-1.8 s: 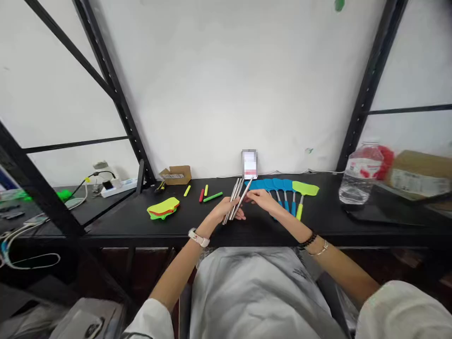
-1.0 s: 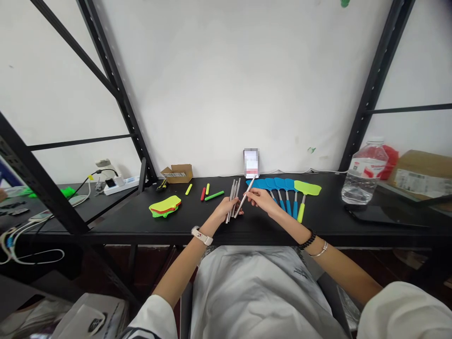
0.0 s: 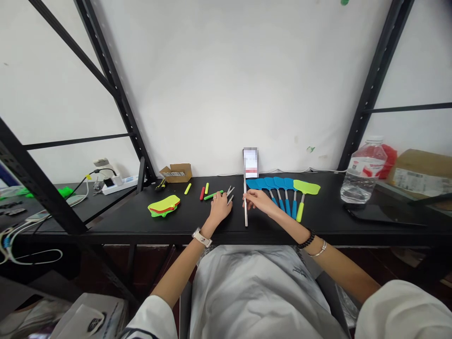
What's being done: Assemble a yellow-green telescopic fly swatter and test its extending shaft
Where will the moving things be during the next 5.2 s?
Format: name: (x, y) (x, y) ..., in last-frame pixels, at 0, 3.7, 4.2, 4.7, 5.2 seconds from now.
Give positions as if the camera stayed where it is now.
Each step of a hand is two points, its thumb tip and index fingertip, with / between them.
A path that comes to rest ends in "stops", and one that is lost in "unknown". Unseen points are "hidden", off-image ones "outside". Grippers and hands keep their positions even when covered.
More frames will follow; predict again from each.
silver telescopic shaft: (245, 201) (238, 202) (242, 198) (245, 181) (249, 185)
bunch of silver telescopic shafts: (229, 194) (213, 206) stops
left hand: (230, 202)/(227, 196) (218, 175)/(218, 177) (221, 173)/(220, 175) (224, 183)/(223, 193) (229, 184)/(223, 203)
right hand: (244, 195)/(245, 200) (293, 212)/(281, 213) (250, 208)/(254, 213) (266, 178)/(265, 186) (266, 174)/(280, 191)

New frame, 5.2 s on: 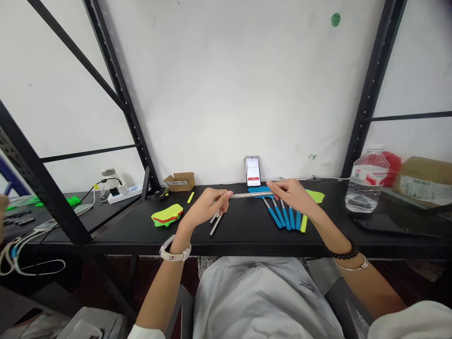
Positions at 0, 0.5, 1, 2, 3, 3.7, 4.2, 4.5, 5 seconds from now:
silver telescopic shaft: (252, 195) (250, 194) (250, 195) (253, 195) (252, 195) (248, 191) (245, 186) (243, 187) (239, 186)
left hand: (232, 194)/(227, 213) (230, 193)/(227, 202) (228, 192)/(222, 205) (230, 193)/(218, 208) (228, 193)/(216, 208) (211, 189)/(200, 204) (191, 185)/(181, 203) (189, 187)/(177, 204) (154, 189)/(145, 204)
right hand: (268, 184)/(283, 200) (267, 190)/(275, 209) (267, 192)/(274, 206) (271, 190)/(285, 203) (274, 191)/(287, 205) (282, 187)/(295, 201) (294, 180)/(311, 192) (291, 182)/(308, 195) (316, 174)/(335, 189)

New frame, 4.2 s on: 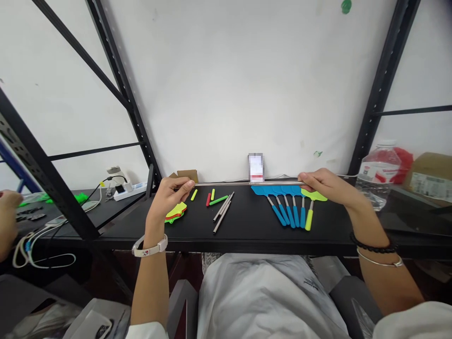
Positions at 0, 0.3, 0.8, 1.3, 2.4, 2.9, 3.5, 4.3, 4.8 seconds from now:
silver telescopic shaft: (249, 184) (246, 185) (242, 184) (247, 179) (274, 124) (255, 124) (240, 155) (256, 168) (252, 168)
left hand: (194, 183)/(185, 201) (192, 185)/(180, 202) (157, 186)/(149, 202) (151, 185)/(147, 199) (259, 220)/(259, 220) (259, 226)/(261, 221) (257, 226)/(258, 219) (257, 226)/(258, 220) (253, 211)/(258, 218)
right hand: (299, 178)/(317, 190) (296, 179)/(314, 193) (323, 171)/(343, 187) (339, 160)/(352, 181) outside/(304, 5) (256, 18)/(260, 30) (226, 42)/(233, 89) (265, 91)/(261, 123) (258, 92)/(254, 124)

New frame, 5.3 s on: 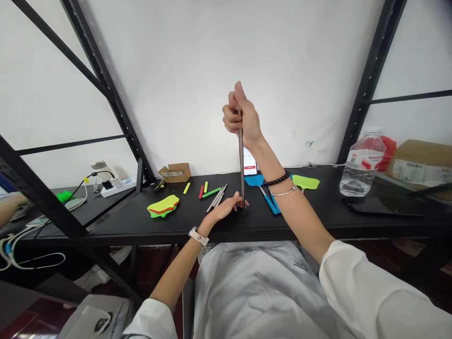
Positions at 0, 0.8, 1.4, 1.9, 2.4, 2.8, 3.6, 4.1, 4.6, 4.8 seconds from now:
silver telescopic shaft: (242, 160) (240, 180) (242, 179) (238, 185) (240, 192) (241, 195) (243, 198) (241, 197) (245, 226) (246, 241)
left hand: (238, 193)/(249, 206) (236, 190)/(247, 204) (222, 134)/(231, 129) (232, 131)/(243, 145) (238, 155)/(246, 166) (238, 163)/(248, 173) (240, 167)/(248, 177) (238, 167)/(247, 177) (233, 208)/(246, 219) (236, 235)/(246, 250)
right hand: (236, 77)/(240, 111) (234, 126)/(237, 146) (235, 125)/(239, 146) (226, 139)/(228, 151) (233, 160)/(231, 168) (235, 168)/(233, 178) (239, 170)/(234, 179) (237, 171)/(233, 181) (227, 220)/(235, 227) (236, 263)/(248, 263)

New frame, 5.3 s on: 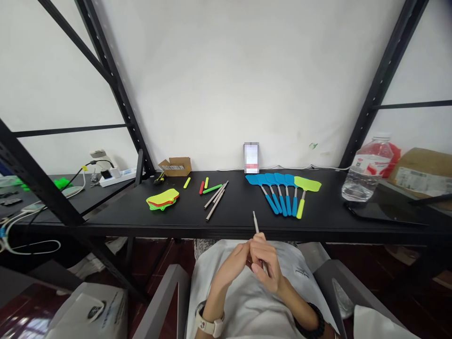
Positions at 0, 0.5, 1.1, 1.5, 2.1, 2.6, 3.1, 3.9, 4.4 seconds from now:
silver telescopic shaft: (259, 239) (260, 242) (258, 240) (265, 240) (266, 240) (270, 226) (288, 170) (258, 159) (257, 161)
yellow-green handle grip: (206, 183) (206, 183) (206, 183) (206, 183) (233, 187) (252, 191) (253, 196) stops
left hand: (250, 243)/(255, 256) (260, 243)/(263, 251) (267, 257)/(265, 254) (245, 252)/(251, 256) (209, 184)/(207, 181) (255, 194)/(251, 191) (258, 203)/(253, 200) stops
right hand: (253, 264)/(263, 269) (264, 249)/(265, 261) (257, 241)/(259, 217) (261, 235)/(251, 236) (260, 233)/(254, 238) (264, 216)/(259, 221) (284, 163)/(280, 166) (252, 152)/(250, 154) (250, 156)/(247, 160)

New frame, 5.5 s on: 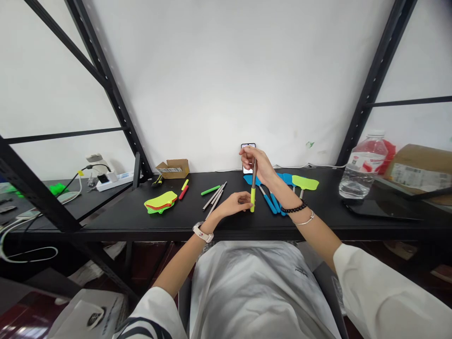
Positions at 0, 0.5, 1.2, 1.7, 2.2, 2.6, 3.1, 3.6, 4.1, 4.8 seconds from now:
silver telescopic shaft: (255, 174) (254, 174) (253, 176) (246, 182) (248, 179) (243, 183) (241, 187) (239, 203) (239, 207) (240, 203)
yellow-green handle grip: (253, 200) (253, 200) (253, 200) (251, 201) (251, 201) (248, 204) (256, 209) (265, 224) stops
yellow-green mesh swatter head: (161, 200) (161, 200) (161, 200) (161, 200) (164, 199) (165, 200) (166, 200) (162, 196) (192, 183) (201, 181)
left hand: (256, 206)/(253, 204) (256, 207)/(254, 206) (257, 208)/(256, 207) (219, 184)/(220, 182) (165, 198)/(152, 199) (168, 200)/(156, 203) (171, 202)/(158, 195) (165, 196)/(153, 184) (190, 175)/(191, 169) (200, 173)/(199, 170)
right hand: (246, 149)/(242, 156) (246, 144)/(251, 157) (244, 148)/(252, 159) (230, 153)/(240, 165) (235, 154)/(242, 162) (233, 182)/(233, 183) (236, 189)/(238, 196) (236, 204)/(233, 208) stops

